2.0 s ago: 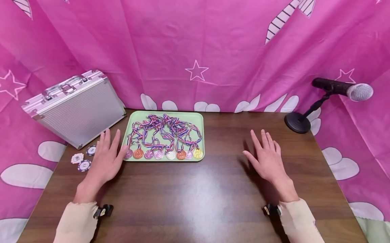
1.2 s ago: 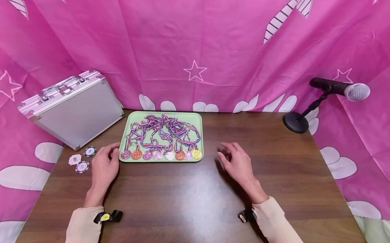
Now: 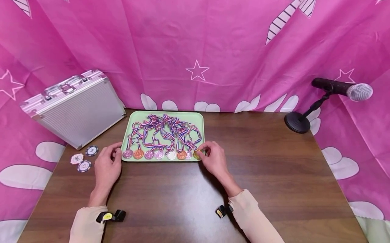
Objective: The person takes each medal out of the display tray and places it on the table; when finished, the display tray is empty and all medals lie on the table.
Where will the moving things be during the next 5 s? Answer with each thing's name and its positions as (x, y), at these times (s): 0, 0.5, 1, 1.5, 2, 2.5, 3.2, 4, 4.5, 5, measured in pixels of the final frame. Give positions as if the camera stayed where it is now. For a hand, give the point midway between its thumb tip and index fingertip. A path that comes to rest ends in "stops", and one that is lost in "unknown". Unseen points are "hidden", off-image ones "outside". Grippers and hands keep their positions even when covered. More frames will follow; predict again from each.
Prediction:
gold medal with striped ribbon: (197, 155) (196, 143) (209, 114) (225, 108) (218, 150) (218, 152) hidden hidden (219, 151) (219, 151)
silver medal with striped ribbon: (190, 155) (190, 155) (190, 155) (190, 155) (190, 155) (190, 155) (190, 155) (194, 154) (195, 154) (199, 137)
right hand: (191, 151) (192, 138) (206, 108) (221, 108) (213, 146) (214, 147) (197, 150) (190, 151) (188, 151) (194, 133)

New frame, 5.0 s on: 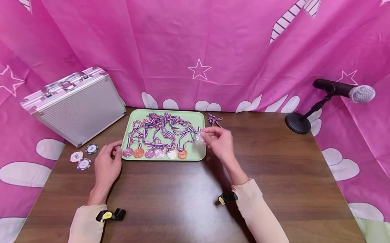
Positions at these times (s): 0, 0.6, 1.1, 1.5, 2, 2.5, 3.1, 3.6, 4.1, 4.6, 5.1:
silver medal with striped ribbon: (200, 136) (211, 111) (245, 97) (239, 119) (231, 150) (228, 153) stops
right hand: (195, 133) (207, 107) (241, 93) (235, 117) (225, 146) (224, 150) (218, 149) (195, 150) (181, 148) (177, 153) (181, 149)

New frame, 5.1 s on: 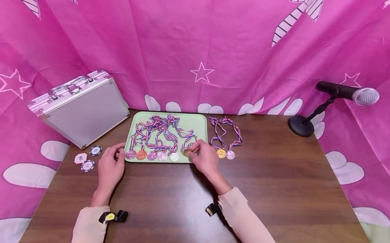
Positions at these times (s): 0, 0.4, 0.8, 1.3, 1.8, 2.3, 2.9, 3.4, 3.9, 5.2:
bronze medal with striped ribbon: (188, 153) (193, 141) (196, 126) (208, 114) (237, 106) (262, 95) (246, 134) (241, 154) stops
right hand: (183, 151) (188, 138) (193, 123) (205, 110) (234, 101) (260, 91) (242, 131) (236, 150) (234, 153) (198, 153)

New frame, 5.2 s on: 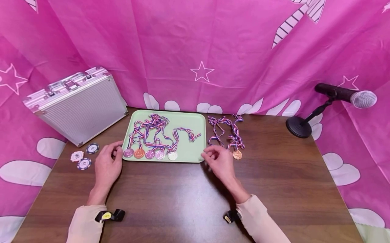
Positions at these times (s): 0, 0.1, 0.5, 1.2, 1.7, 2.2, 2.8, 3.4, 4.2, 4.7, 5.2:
silver medal with striped ribbon: (172, 156) (172, 156) (172, 156) (171, 155) (174, 154) (185, 153) (218, 135) (267, 93) (249, 153) (246, 155) (246, 156)
right hand: (197, 153) (191, 153) (174, 155) (166, 153) (169, 153) (180, 148) (214, 129) (262, 90) (243, 149) stops

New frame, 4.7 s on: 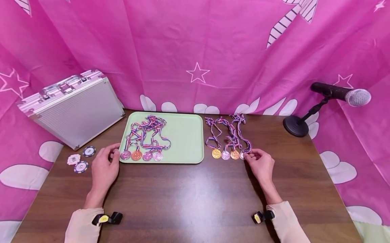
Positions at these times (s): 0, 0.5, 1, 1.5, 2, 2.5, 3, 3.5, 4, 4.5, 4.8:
silver medal with striped ribbon: (158, 156) (158, 156) (158, 156) (158, 156) (158, 156) (158, 156) (162, 156) (172, 155) (172, 154) (180, 132) (192, 124)
right hand: (240, 153) (240, 152) (234, 146) (202, 149) (170, 153) (155, 155) (156, 153) (166, 152) (167, 148) (176, 128) (188, 120)

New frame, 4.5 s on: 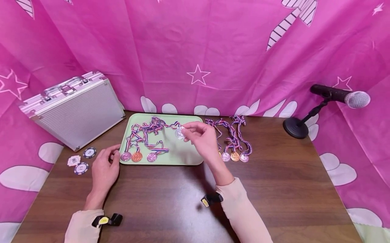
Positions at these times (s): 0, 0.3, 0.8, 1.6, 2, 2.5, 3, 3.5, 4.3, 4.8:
silver medal with striped ribbon: (180, 133) (192, 125) (242, 115) (256, 129) (257, 149) (255, 159) stops
right hand: (176, 129) (189, 121) (239, 110) (252, 126) (251, 146) (250, 156) (250, 156) (247, 154) (198, 157) (165, 159)

